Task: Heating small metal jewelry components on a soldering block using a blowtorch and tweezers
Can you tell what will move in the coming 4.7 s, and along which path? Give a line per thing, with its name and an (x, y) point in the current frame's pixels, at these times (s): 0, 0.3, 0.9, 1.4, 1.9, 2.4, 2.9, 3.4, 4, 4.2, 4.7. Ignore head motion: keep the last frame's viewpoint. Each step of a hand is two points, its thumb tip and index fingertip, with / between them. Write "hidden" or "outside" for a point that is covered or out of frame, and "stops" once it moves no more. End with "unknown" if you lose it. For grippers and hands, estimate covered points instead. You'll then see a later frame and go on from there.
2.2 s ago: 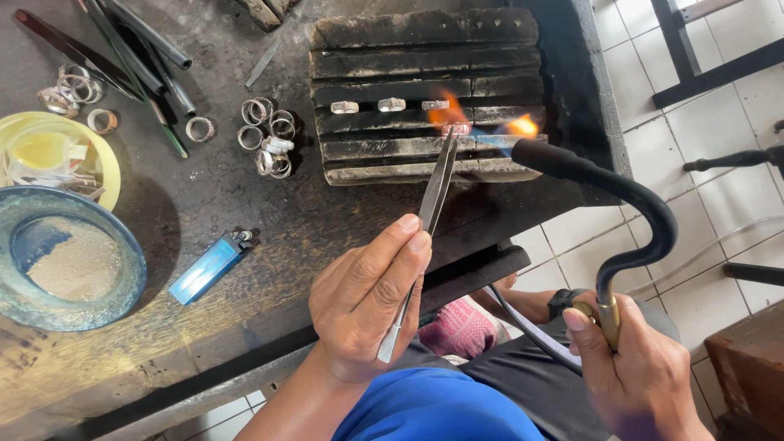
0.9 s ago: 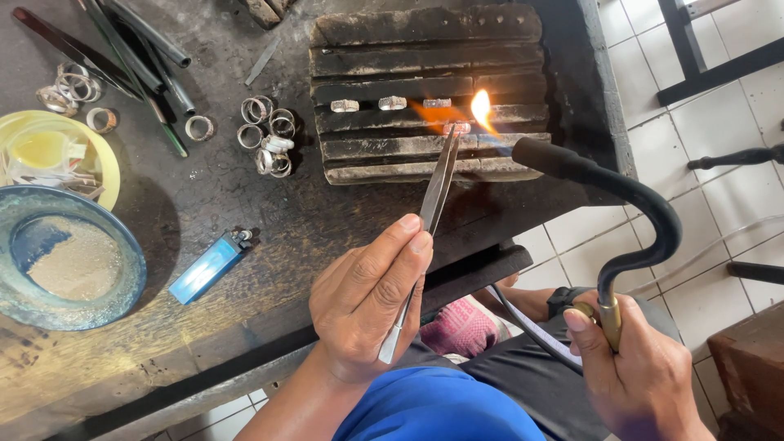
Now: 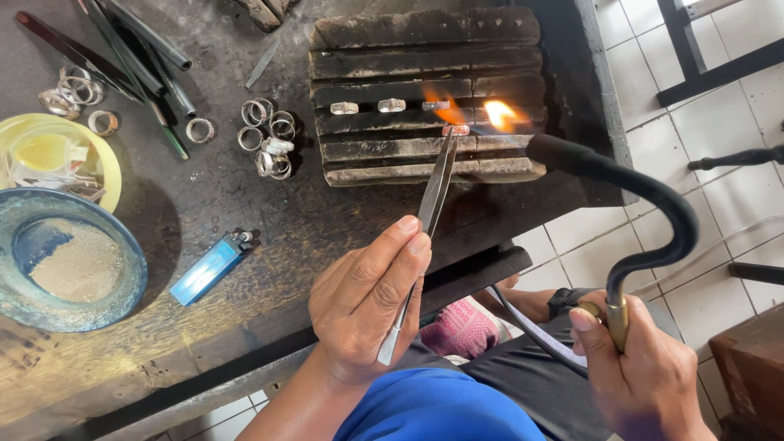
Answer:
blowtorch with curved black neck: (682, 216) (685, 216) (665, 214) (663, 214) (667, 213) (703, 206) (658, 216) (658, 217) (657, 216) (659, 216) (719, 212)
right hand: (586, 318)/(587, 312) (587, 317)/(590, 308) (588, 318)/(589, 315) (584, 318)/(585, 315) (586, 317)/(587, 309) (604, 314)/(603, 314) (584, 320)/(587, 313) (583, 321)/(588, 314) (582, 320)/(587, 311) (582, 320)/(587, 311) (596, 312)/(597, 307)

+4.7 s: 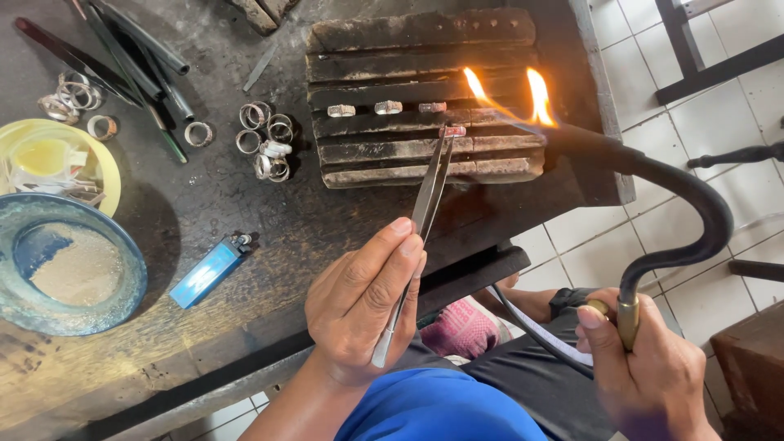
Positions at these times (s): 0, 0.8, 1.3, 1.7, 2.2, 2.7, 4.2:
metal tweezers: (416, 236) (413, 231) (414, 230) (418, 231) (420, 229) (421, 230) (433, 237)
blowtorch with curved black neck: (715, 211) (682, 208) (654, 208) (655, 207) (654, 207) (655, 209) (643, 216)
left hand: (417, 256)/(416, 246) (415, 250)/(411, 236) (418, 252)/(416, 237) (420, 251)/(418, 236) (421, 251)/(417, 237) (421, 254)/(417, 240) (433, 259)/(432, 245)
right hand: (594, 312)/(596, 306) (585, 310)/(588, 298) (579, 310)/(582, 303) (579, 309)/(582, 302) (581, 309)/(582, 303) (581, 309)/(585, 305) (576, 318)/(577, 310)

